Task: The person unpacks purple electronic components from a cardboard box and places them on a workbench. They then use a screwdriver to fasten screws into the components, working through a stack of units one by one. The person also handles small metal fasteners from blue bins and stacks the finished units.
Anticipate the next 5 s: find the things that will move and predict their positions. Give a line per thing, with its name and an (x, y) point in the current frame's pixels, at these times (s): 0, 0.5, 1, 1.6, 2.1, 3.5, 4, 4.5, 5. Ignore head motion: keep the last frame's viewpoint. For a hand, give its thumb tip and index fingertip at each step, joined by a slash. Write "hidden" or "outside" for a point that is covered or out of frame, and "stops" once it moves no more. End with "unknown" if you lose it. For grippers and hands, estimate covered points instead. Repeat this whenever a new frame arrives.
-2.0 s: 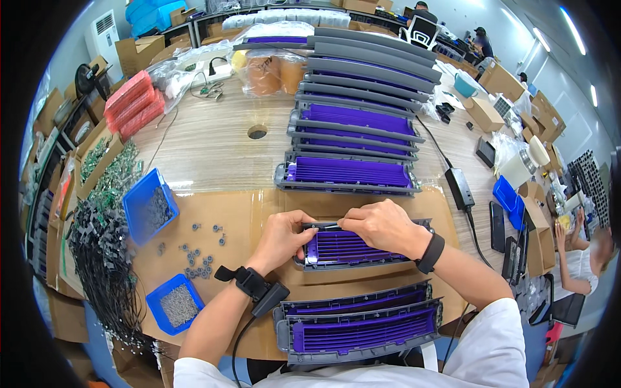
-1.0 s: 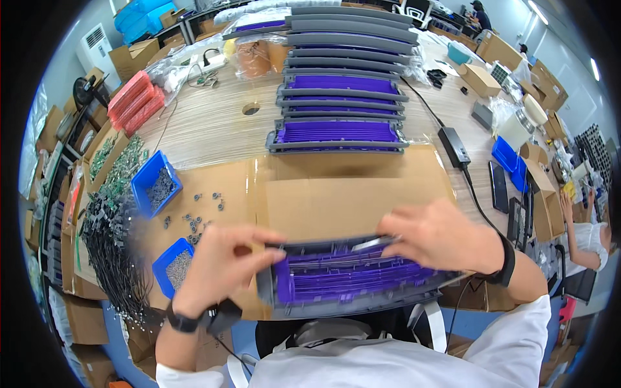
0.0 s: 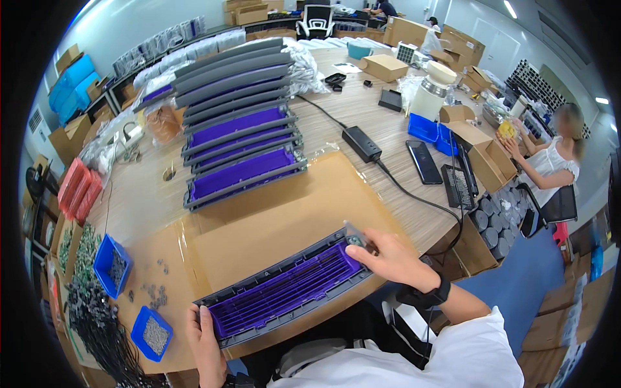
purple and gray vent unit: (283, 291) (282, 295) (350, 208) (362, 165) (373, 154) stops
pair of purple and gray vent units: hidden hidden hidden (351, 177) (362, 169) (357, 162) stops
purple and gray vent unit: (238, 129) (238, 129) (238, 129) (238, 129) (238, 129) (236, 137) (220, 128) (244, 192) (245, 218)
thin metal tweezers: (355, 231) (349, 244) hidden hidden (423, 192) hidden hidden hidden hidden
left hand: (201, 310)/(207, 304) (213, 318)/(211, 303) (292, 179)/(278, 157) (324, 123)/(318, 117) (346, 128)/(330, 114) (173, 160)/(178, 160) (169, 169)/(166, 145) (180, 233)/(172, 223) (178, 249)/(175, 237)
right hand: (347, 252)/(358, 242) (349, 269)/(343, 262) (418, 234)/(416, 224) (400, 200)/(402, 200) (416, 197)/(413, 195) (281, 119)/(284, 134) (273, 116)/(276, 125) (290, 176)/(293, 185) (295, 201)/(300, 196)

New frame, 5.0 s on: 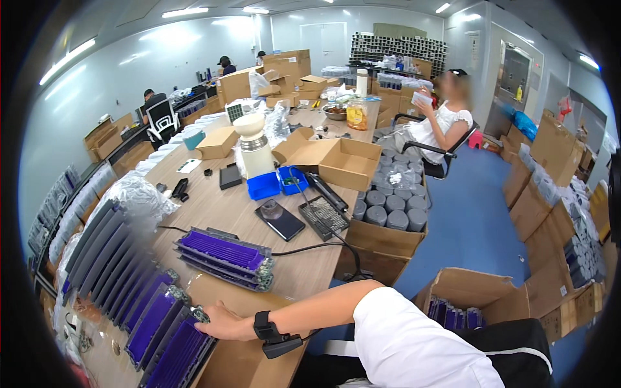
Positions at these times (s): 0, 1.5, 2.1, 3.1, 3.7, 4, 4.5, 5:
purple and gray vent unit: hidden (244, 384) (243, 383) outside outside outside outside outside
purple and gray vent unit: (180, 354) (211, 363) stops
thin metal tweezers: hidden (233, 378) (230, 381) (242, 372) (233, 387) outside outside outside
right hand: (198, 324)/(204, 314) (252, 378)/(246, 369) (258, 381)/(239, 371) (255, 381)/(233, 366) (241, 386)/(228, 386) outside/(244, 386) outside/(257, 387) outside

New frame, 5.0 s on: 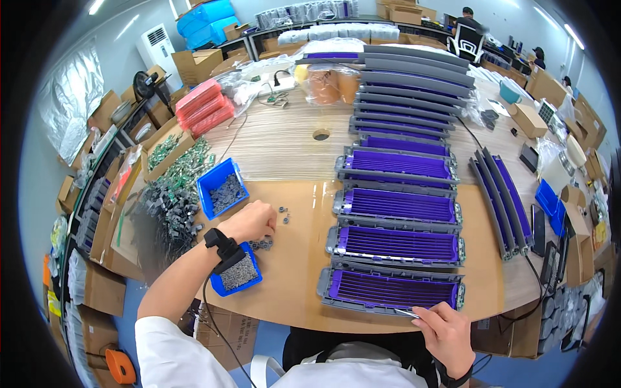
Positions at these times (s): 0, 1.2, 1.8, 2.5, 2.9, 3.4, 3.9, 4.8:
purple and gray vent unit: (392, 290) (395, 294) (386, 295) (386, 298) (390, 296) (391, 296) (389, 299) (505, 210)
thin metal tweezers: (408, 313) (340, 287) (344, 279) (355, 288) (356, 281) (356, 281) (383, 277) (507, 187)
left hand: (271, 232)/(271, 229) (342, 288)/(341, 283) (340, 282)/(344, 267) (341, 283)/(343, 274) (341, 285)/(343, 276) (341, 285)/(344, 275) (339, 284)/(342, 274) (328, 274)/(335, 250)
right hand: (416, 322)/(417, 311) (361, 288)/(359, 282) (361, 276)/(362, 272) (372, 288)/(360, 281) (387, 287)/(375, 278) (387, 292)/(375, 279) (397, 290)/(397, 276) (504, 204)/(511, 196)

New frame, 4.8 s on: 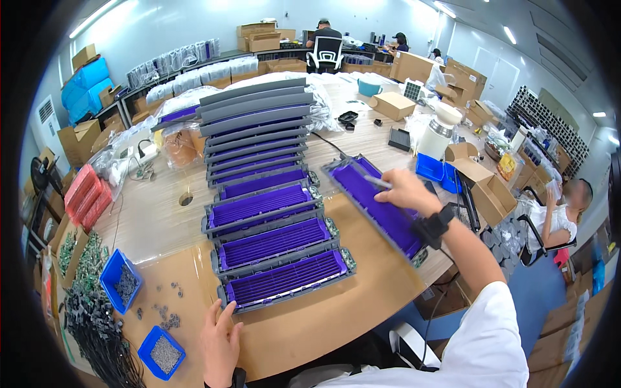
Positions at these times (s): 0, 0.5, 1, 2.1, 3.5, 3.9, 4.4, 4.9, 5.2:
purple and gray vent unit: (378, 206) (359, 224) (353, 225) stops
purple and gray vent unit: (287, 278) (287, 278) (287, 278) (283, 285) (286, 331) (290, 333) (294, 340) (297, 336) (299, 334)
purple and gray vent unit: (262, 207) (262, 207) (262, 207) (227, 215) (272, 240) stops
thin metal tweezers: (377, 181) (340, 172) (309, 165) (264, 213) (315, 340) (323, 338) (297, 345) (247, 343) (241, 347)
left hand: (238, 328)/(231, 305) (237, 333)/(225, 305) (265, 347)/(244, 315) (265, 340)/(251, 316) (171, 311)/(168, 305) (174, 314)/(171, 312) (235, 353)/(229, 346) (236, 349)/(227, 334) (244, 347)/(238, 334)
right hand: (379, 198)/(385, 187) (363, 200)/(363, 201) (313, 174)/(319, 173) (271, 216)/(271, 209) (326, 334)/(316, 329) (338, 327)/(327, 329) (307, 334)/(290, 332) (261, 337)/(257, 337) (258, 340)/(256, 339)

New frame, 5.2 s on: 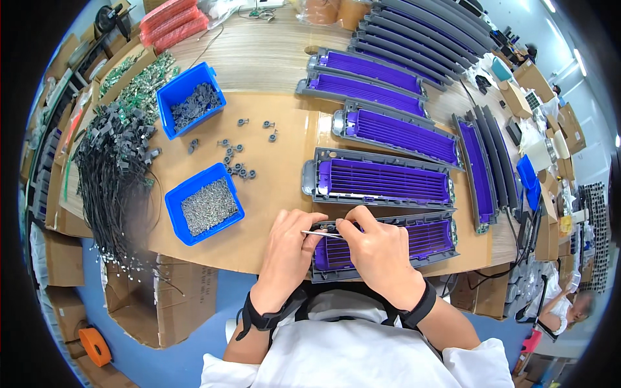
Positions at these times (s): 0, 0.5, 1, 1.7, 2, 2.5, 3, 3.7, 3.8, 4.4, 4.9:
purple and gray vent unit: (381, 246) (381, 246) (381, 251) (382, 250) (382, 249) (383, 249) (384, 248) (480, 179) (476, 173) (481, 170) (481, 170)
purple and gray vent unit: (379, 180) (379, 180) (379, 180) (379, 180) (379, 180) (379, 180) (379, 180) (385, 183) (383, 186) (371, 226) (369, 233)
thin metal tweezers: (323, 234) (334, 236) (329, 238) (345, 229) (344, 227) (345, 233) (376, 218) (500, 160) (497, 151) (305, 157) (274, 136)
small gray plastic crank piece: (273, 138) (273, 138) (273, 138) (273, 138) (273, 138) (273, 138) (273, 138) (273, 138) (273, 138) (273, 138) (285, 143)
left hand: (318, 236)/(323, 217) (322, 233)/(324, 223) (324, 236)/(324, 224) (324, 235)/(325, 226) (324, 235)/(325, 226) (323, 235)/(323, 226) (322, 233)/(324, 219) (329, 229)/(338, 203) (327, 233)/(336, 206) (329, 264)/(337, 245) (330, 270)/(341, 256)
right hand: (349, 233)/(349, 231) (355, 233)/(345, 229) (350, 234)/(341, 228) (382, 240)/(366, 227) (385, 240)/(366, 226) (382, 240)/(366, 230) (385, 236)/(386, 220) (491, 173)/(500, 168) (489, 162)/(499, 158) (323, 162)/(318, 151) (294, 142)/(293, 138)

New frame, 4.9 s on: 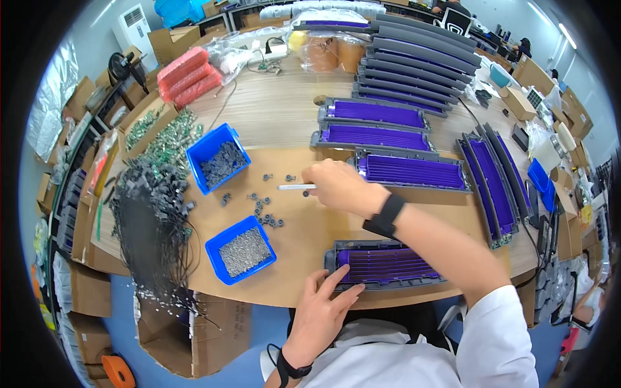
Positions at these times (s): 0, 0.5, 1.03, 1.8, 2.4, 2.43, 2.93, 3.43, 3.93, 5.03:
purple and gray vent unit: (388, 265) (401, 266) (401, 267) (401, 266) (398, 264) (398, 263) (401, 266) (420, 252) (497, 188) (486, 182)
purple and gray vent unit: (409, 172) (409, 172) (409, 172) (409, 172) (409, 172) (409, 172) (409, 172) (409, 172) (409, 172) (397, 262)
thin metal tweezers: (297, 187) (348, 248) (349, 247) (366, 255) (366, 252) (366, 251) (369, 254) (418, 229) (509, 168) (321, 167)
left hand: (354, 300)/(363, 287) (340, 257)/(334, 239) (348, 255)/(339, 238) (349, 258)/(346, 250) (349, 258)/(346, 252) (348, 258)/(346, 253) (348, 258)/(344, 251) (327, 259)/(316, 234) (335, 255)/(334, 243) (335, 260)/(329, 232)
right hand: (315, 191)/(313, 187) (371, 247)/(366, 242) (366, 249)/(366, 242) (381, 257)/(371, 251) (401, 250)/(380, 243) (401, 251)/(379, 243) (399, 258)/(378, 247) (432, 248)/(435, 230) (505, 178)/(512, 170) (328, 177)/(327, 171)

